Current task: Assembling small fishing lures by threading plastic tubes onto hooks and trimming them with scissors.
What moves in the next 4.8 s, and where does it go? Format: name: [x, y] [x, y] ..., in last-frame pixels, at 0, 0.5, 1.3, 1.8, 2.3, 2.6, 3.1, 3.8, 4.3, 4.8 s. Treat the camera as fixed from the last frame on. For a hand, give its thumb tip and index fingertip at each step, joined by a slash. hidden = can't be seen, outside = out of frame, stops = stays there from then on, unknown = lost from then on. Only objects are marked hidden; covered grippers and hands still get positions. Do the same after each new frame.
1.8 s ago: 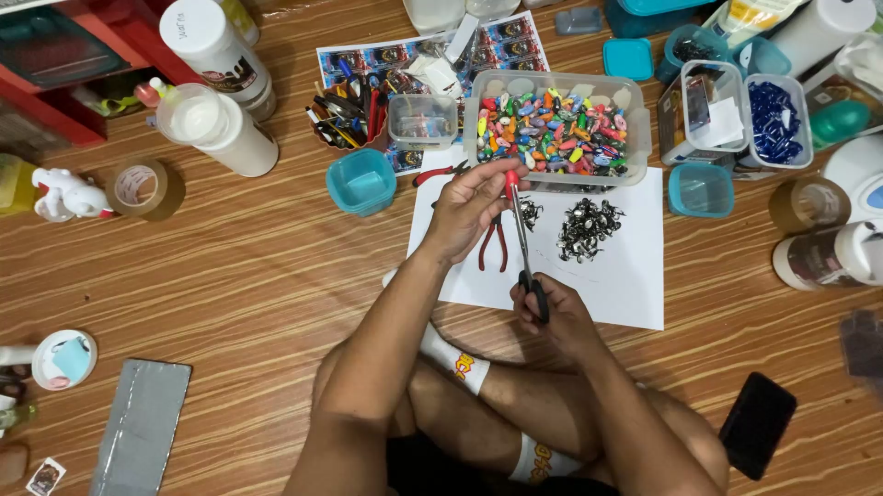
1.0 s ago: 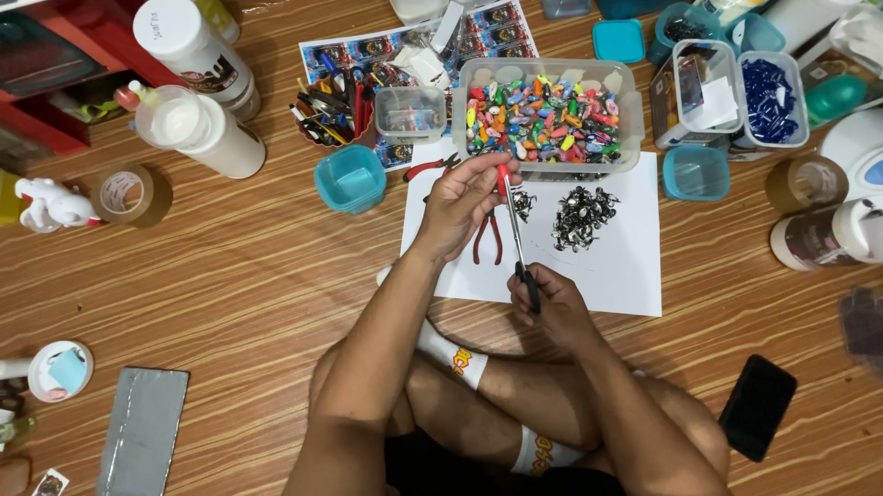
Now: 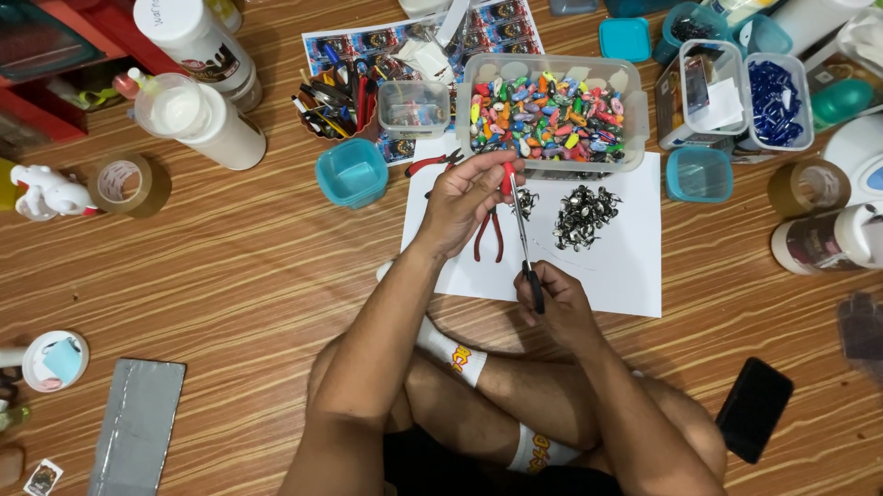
black-handled scissors: [523, 238] [524, 240] [538, 233] [542, 234] [543, 236] [542, 237] [541, 240] [573, 221] [550, 227] [545, 234]
red plastic lure body: [506, 178] [506, 178] [515, 205] [519, 212] [520, 215] [518, 219] [518, 222] [527, 198] [523, 196] [524, 212]
left hand: [497, 170]/[511, 152] [496, 169]/[510, 153] [509, 197]/[517, 179] [516, 208]/[521, 187] [518, 210]/[520, 191] [518, 210]/[519, 191] [517, 208]/[518, 192] [534, 210]/[528, 187] [533, 208]/[532, 180] [518, 207]/[524, 186]
right hand: [524, 283]/[532, 298] [527, 281]/[534, 298] [546, 273]/[577, 265] [548, 270]/[580, 261] [550, 273]/[579, 270] [549, 275]/[578, 274] [549, 275]/[577, 283] [572, 258]/[589, 254] [548, 261]/[558, 251] [551, 267]/[578, 255]

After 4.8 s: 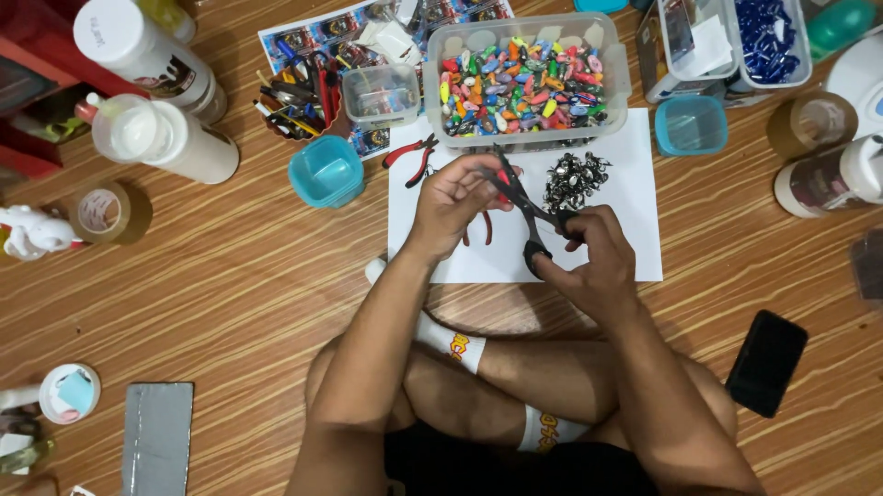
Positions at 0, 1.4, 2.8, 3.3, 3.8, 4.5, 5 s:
black-handled scissors: [528, 209] [527, 212] [527, 213] [544, 205] [519, 228] [475, 241] [475, 241]
red plastic lure body: [502, 189] [498, 187] [500, 196] [505, 178] [487, 165] stops
right hand: [537, 244]/[565, 229] [534, 250]/[561, 240] [535, 251]/[563, 248] [552, 242]/[577, 242] [523, 249]/[545, 238] [531, 234]/[536, 226] [526, 228]/[535, 225]

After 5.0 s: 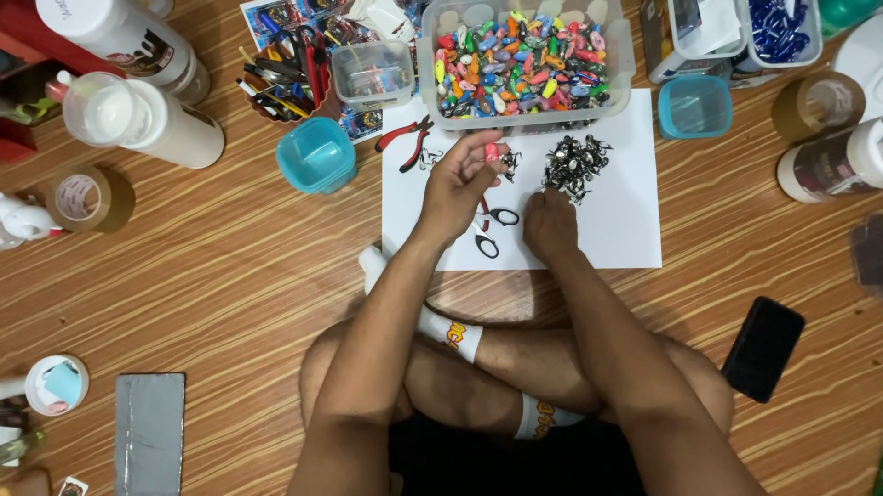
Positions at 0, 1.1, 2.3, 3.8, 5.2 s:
red plastic lure body: [491, 153] [501, 155] [512, 203] [519, 215] [517, 218]
thin metal wire: hidden hidden [561, 202] [576, 231] [568, 231]
left hand: [496, 167]/[499, 133] [507, 170]/[507, 136] [543, 197]/[548, 192] [557, 219]/[549, 188] [553, 218]/[550, 192]
right hand: [527, 210]/[535, 207] [557, 182]/[558, 184] [560, 204]/[569, 194] [673, 241]/[656, 231] [653, 248]/[628, 244]

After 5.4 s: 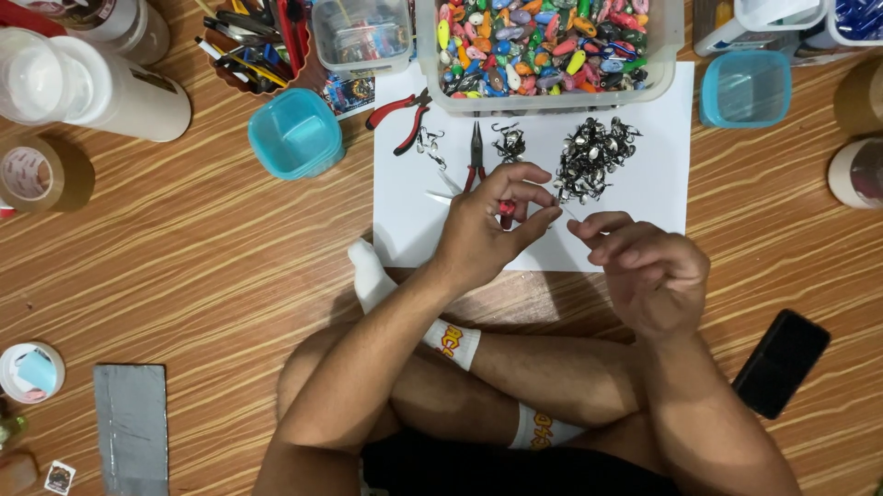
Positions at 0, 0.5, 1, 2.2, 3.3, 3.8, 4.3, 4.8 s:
red plastic lure body: [506, 209] [507, 217] [507, 219] [503, 218] hidden hidden hidden [519, 168]
thin metal wire: [570, 215] [556, 218] [555, 218] [552, 223] [549, 215] [555, 212] [566, 199] [558, 194]
metal hook with spinner blade: [557, 205] [549, 233] [549, 241] [543, 232] [545, 216] [553, 215] [591, 204] [576, 206]
left hand: [551, 213]/[546, 179] [545, 233]/[548, 187] [550, 232]/[550, 188] [550, 219]/[555, 216] [536, 217]/[539, 219] [548, 213]/[550, 210] [537, 200]/[536, 196] [519, 183]/[516, 147]
right hand: [656, 272]/[626, 262] [571, 221]/[561, 216] [568, 220]/[556, 215] [559, 224]/[561, 216] [556, 219]/[562, 213] [561, 215]/[560, 205] [604, 214]/[605, 200] [677, 182]/[683, 181]

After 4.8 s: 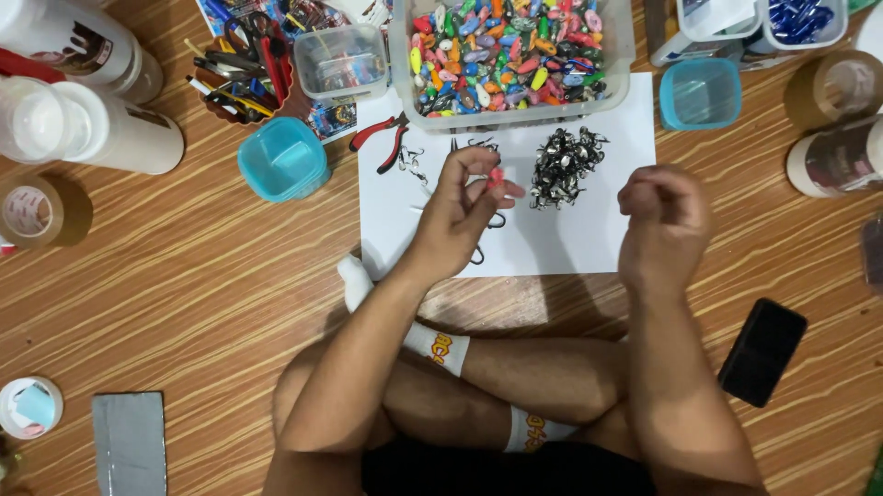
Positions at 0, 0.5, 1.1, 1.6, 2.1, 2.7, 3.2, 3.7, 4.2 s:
red plastic lure body: [497, 176] [492, 175] [502, 181] [520, 200] [520, 197] [523, 202] [519, 198] [521, 203] [522, 212]
thin metal wire: [532, 196] [520, 189] [522, 209] [533, 218] [532, 218] [534, 219] [529, 218] hidden hidden
metal hook with spinner blade: [551, 207] [531, 208] [534, 224] hidden hidden hidden [525, 223] [520, 232] [519, 244]
left hand: [497, 190]/[492, 158] [477, 166]/[484, 129] [475, 173]/[502, 147] [496, 193]/[523, 174] [494, 191]/[519, 170] [501, 191]/[526, 174] [494, 185]/[518, 170] [499, 189]/[521, 175] [500, 194]/[518, 187]
right hand: [641, 182]/[647, 181] [534, 210]/[540, 199] [534, 225]/[537, 212] [537, 223]/[543, 212] [537, 221]/[542, 212] [539, 220]/[540, 213] [534, 220]/[537, 213] [539, 219]/[541, 214] [535, 220]/[536, 222]

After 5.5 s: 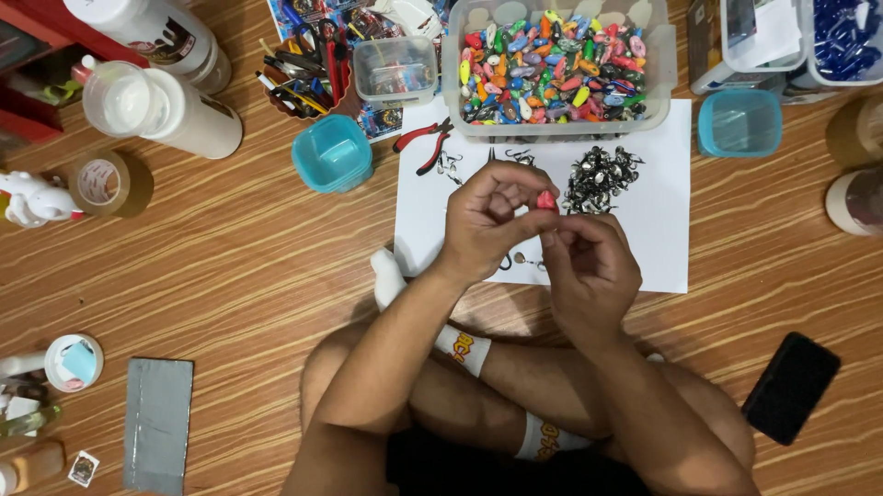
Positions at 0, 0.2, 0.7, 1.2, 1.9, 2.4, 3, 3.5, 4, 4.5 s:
red plastic lure body: [546, 203] [551, 206] [552, 206] [557, 194] [555, 209] [556, 213] [556, 215] [559, 217] stops
thin metal wire: hidden hidden hidden [566, 213] [564, 229] [565, 232] [564, 233] [564, 234] hidden hidden
metal hook with spinner blade: [531, 260] hidden hidden hidden [556, 275] hidden hidden hidden [541, 256] [542, 269]
left hand: [554, 219]/[545, 183] [563, 227]/[542, 192] [567, 224]/[539, 188] [553, 197]/[555, 167] [538, 200]/[562, 180] [541, 205]/[563, 188] [542, 208]/[561, 193] [543, 208]/[562, 195] [542, 206]/[558, 199] [544, 208]/[556, 201]
right hand: [548, 230]/[556, 221] [548, 231]/[554, 226] [548, 230]/[557, 231] [569, 220]/[572, 206] [566, 237]/[571, 224] [566, 238]/[570, 227] [569, 234]/[572, 228] [569, 234]/[569, 230] [564, 237]/[565, 235] [562, 232]/[562, 224]

